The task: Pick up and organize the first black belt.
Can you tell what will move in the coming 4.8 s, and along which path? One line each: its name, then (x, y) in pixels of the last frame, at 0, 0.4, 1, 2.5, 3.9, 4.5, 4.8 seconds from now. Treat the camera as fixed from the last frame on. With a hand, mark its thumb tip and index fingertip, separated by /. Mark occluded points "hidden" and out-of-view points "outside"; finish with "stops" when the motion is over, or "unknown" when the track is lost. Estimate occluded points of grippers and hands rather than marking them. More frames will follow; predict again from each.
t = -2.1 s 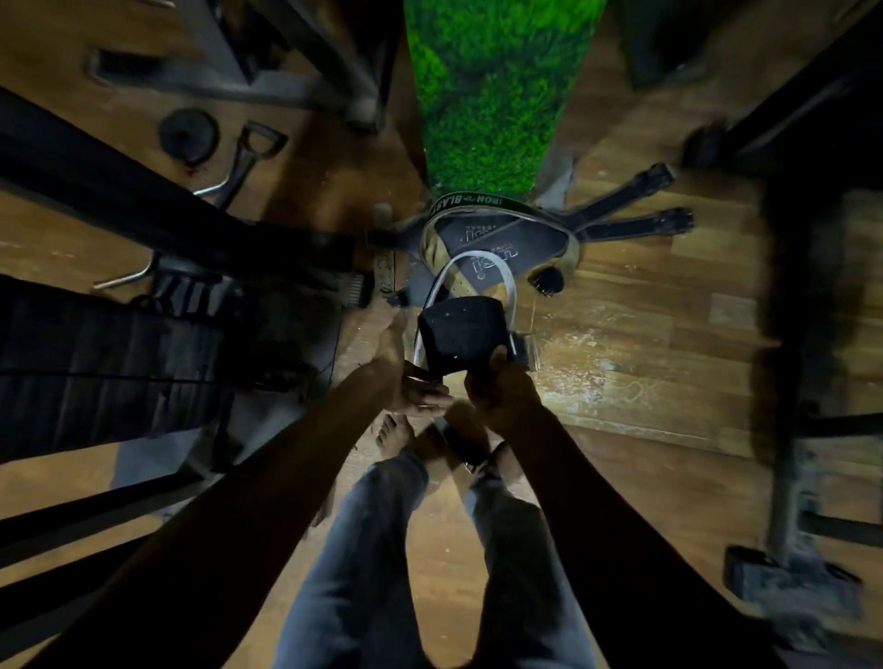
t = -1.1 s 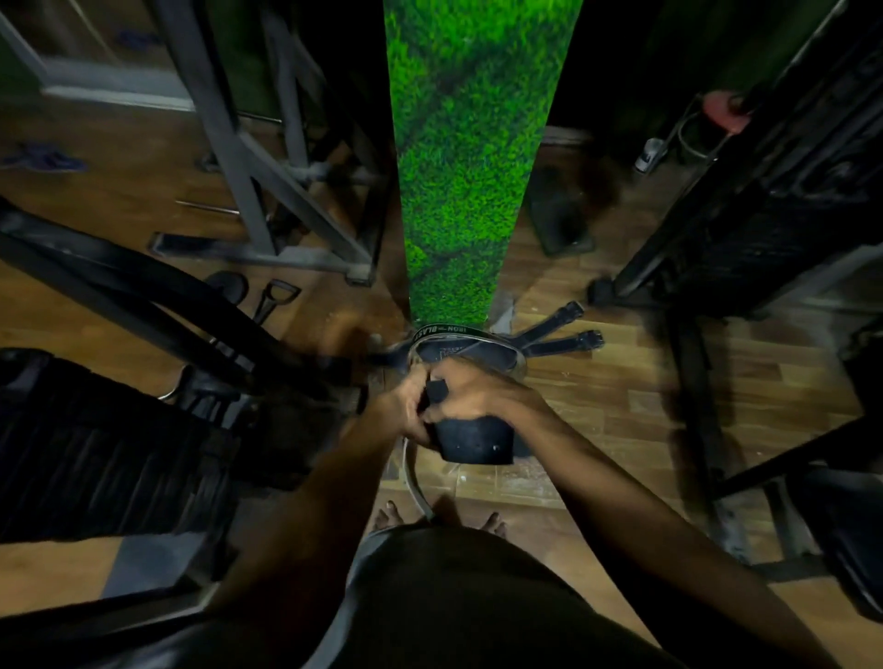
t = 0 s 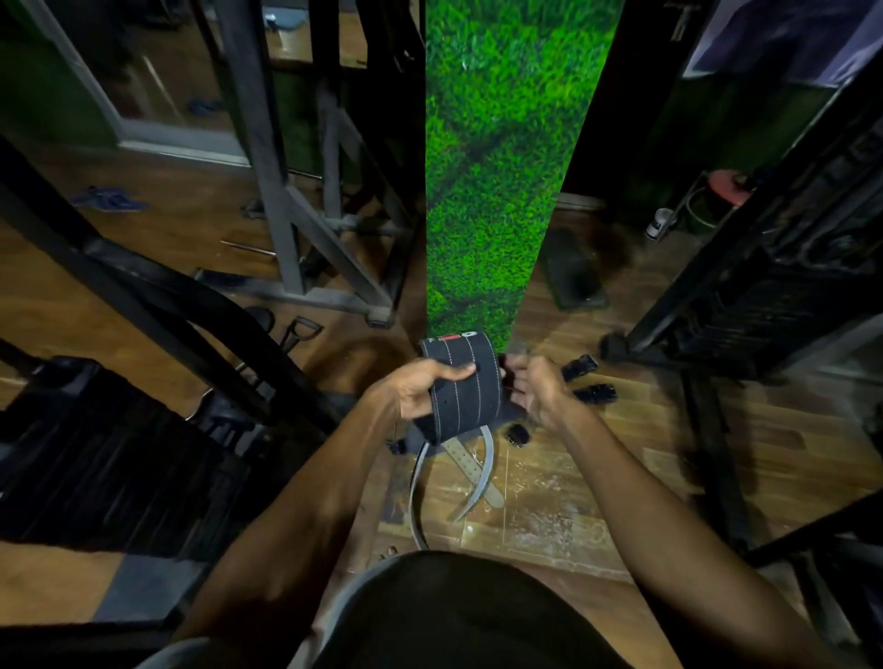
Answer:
wide black USI weightlifting belt with red logo: (464, 383) (475, 396) (466, 383) (440, 363) (473, 284) (611, 113) (674, 60)
left hand: (474, 377)/(484, 370) (478, 408)/(490, 389) (459, 362)/(465, 332) (414, 256)/(418, 257) outside/(487, 18) outside outside
right hand: (507, 367)/(495, 363) (466, 356)/(473, 355) (481, 344)/(475, 354) (460, 315)/(448, 292) (569, 28)/(547, 35) outside outside

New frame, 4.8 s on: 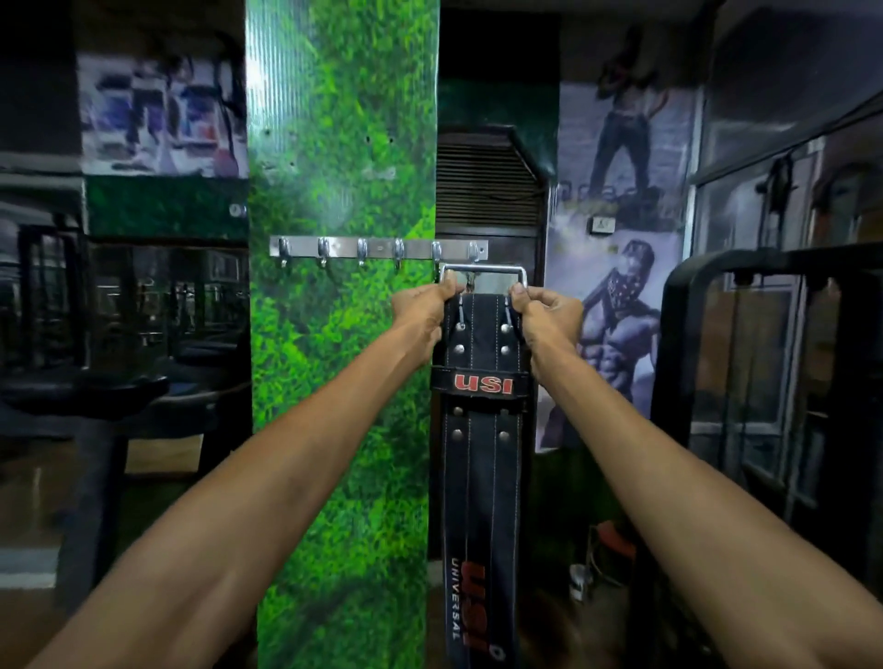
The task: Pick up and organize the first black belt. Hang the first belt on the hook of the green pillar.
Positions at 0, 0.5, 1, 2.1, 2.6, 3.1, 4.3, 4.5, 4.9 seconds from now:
wide black USI weightlifting belt with red logo: (481, 517) (503, 444) (465, 460) (405, 555) stops
left hand: (456, 279)/(462, 290) (462, 275)/(464, 297) (450, 325)/(465, 345) outside outside outside outside outside outside
right hand: (510, 287)/(511, 291) (510, 277)/(509, 282) (513, 333)/(511, 342) outside outside outside unknown

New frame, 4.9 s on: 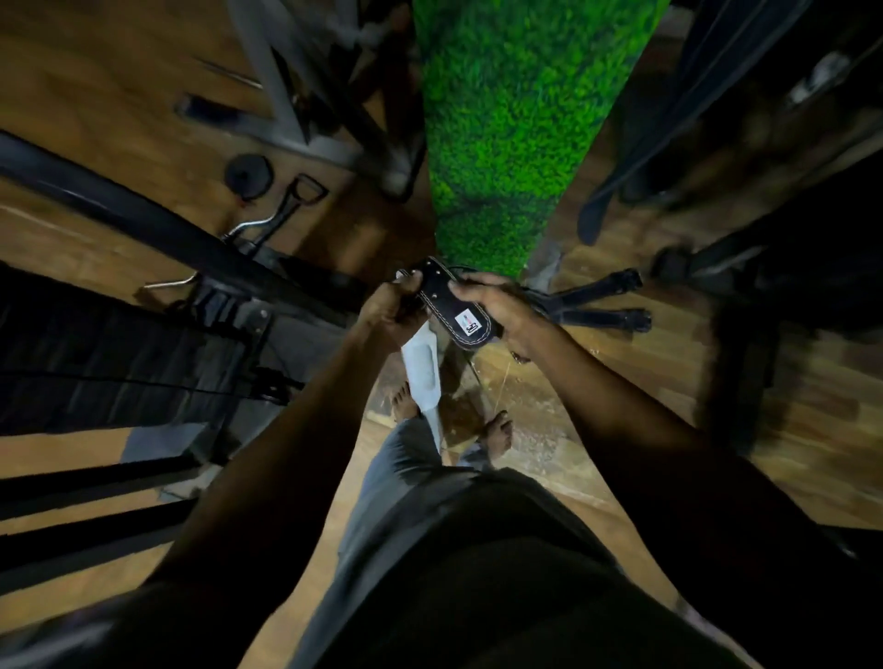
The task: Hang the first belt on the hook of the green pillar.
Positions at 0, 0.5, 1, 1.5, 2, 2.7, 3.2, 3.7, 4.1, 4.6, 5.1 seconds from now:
black Tenstar belt with pale grey lining: (430, 331) (385, 239) (312, 55) (312, 30) outside outside outside outside outside outside (313, 46)
left hand: (422, 282)/(428, 277) (367, 181)/(375, 171) outside/(271, 17) outside outside outside outside outside outside outside outside
right hand: (447, 289)/(449, 292) (366, 76)/(343, 146) outside outside outside outside outside outside outside outside outside

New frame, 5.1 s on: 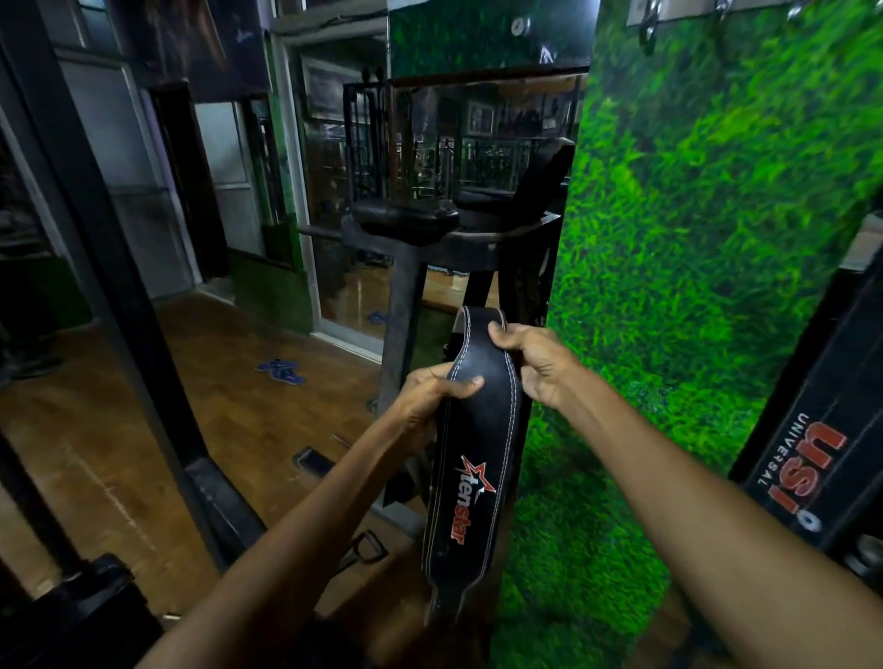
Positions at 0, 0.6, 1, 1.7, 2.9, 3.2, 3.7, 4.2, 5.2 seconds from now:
black Tenstar belt with pale grey lining: (469, 497) (474, 540) (478, 542) (455, 522) (465, 516) (479, 507) (572, 443) (714, 369) (821, 337)
left hand: (480, 389)/(490, 376) (483, 364)/(481, 371) (474, 316)/(478, 322) (475, 320)/(467, 314) (478, 322)/(473, 314) (503, 311)/(500, 305) (640, 138)/(639, 151) outside outside
right hand: (480, 334)/(479, 336) (494, 312)/(484, 335) (481, 333)/(482, 321) (517, 266)/(501, 293) (502, 282)/(508, 296) (548, 250)/(552, 248) (693, 148)/(704, 148) outside outside

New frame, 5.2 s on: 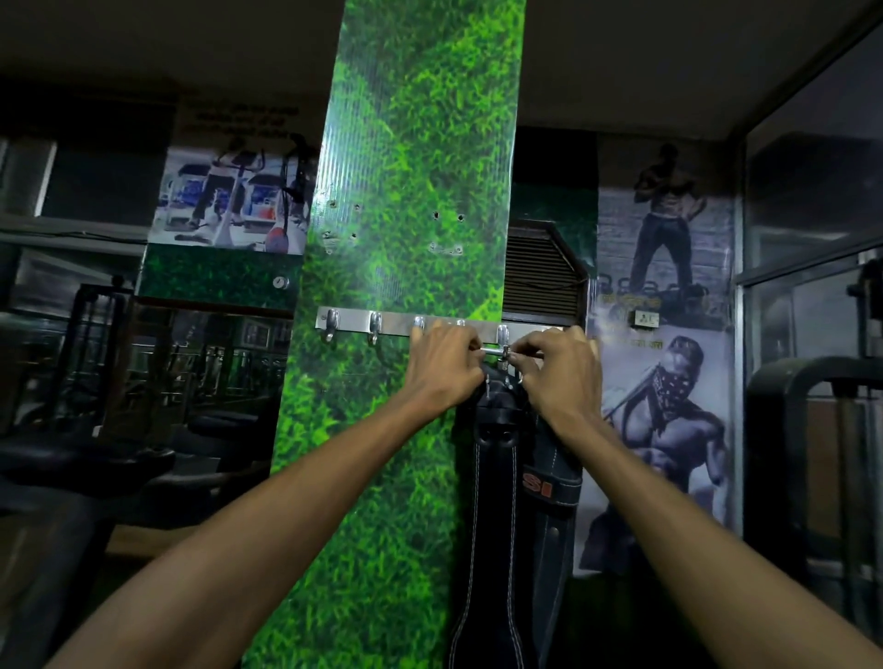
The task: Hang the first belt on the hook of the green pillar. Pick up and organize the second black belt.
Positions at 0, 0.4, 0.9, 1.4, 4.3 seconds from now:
black Tenstar belt with pale grey lining: (493, 579) (481, 621) outside stops
left hand: (478, 354)/(477, 356) (464, 367)/(462, 344) (378, 564)/(378, 539) outside outside
right hand: (511, 353)/(515, 346) (499, 363)/(498, 351) (416, 529)/(415, 509) outside outside

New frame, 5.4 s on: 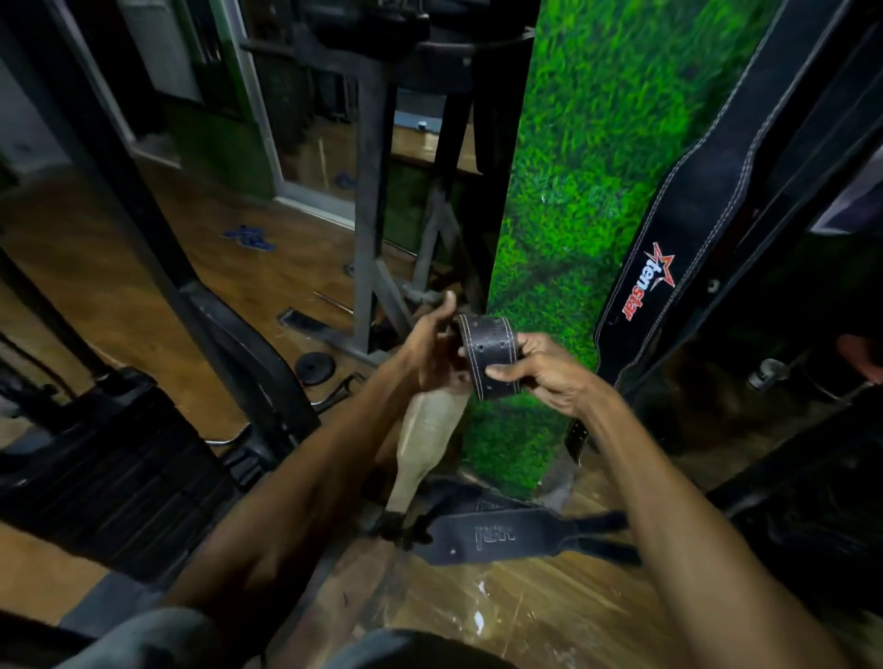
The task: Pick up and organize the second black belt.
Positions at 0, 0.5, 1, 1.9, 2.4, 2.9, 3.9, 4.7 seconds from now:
black Iron Blast belt with tan lining: (462, 379) (458, 343) (463, 324) (438, 305) (461, 354) (436, 388) (432, 440) (448, 409)
left hand: (465, 299)/(482, 344) (478, 326)/(485, 324) (421, 269)/(459, 322) (435, 289)/(457, 310) (463, 338)/(475, 306) (464, 305)/(472, 278) (449, 320)/(459, 305) (457, 271)/(462, 245)
right hand: (490, 383)/(475, 358) (513, 275)/(471, 317) (457, 330)/(469, 321) (458, 329)/(455, 314) (491, 259)/(490, 273) (486, 284)/(482, 293) (477, 285)/(481, 279) (478, 271)/(484, 239)

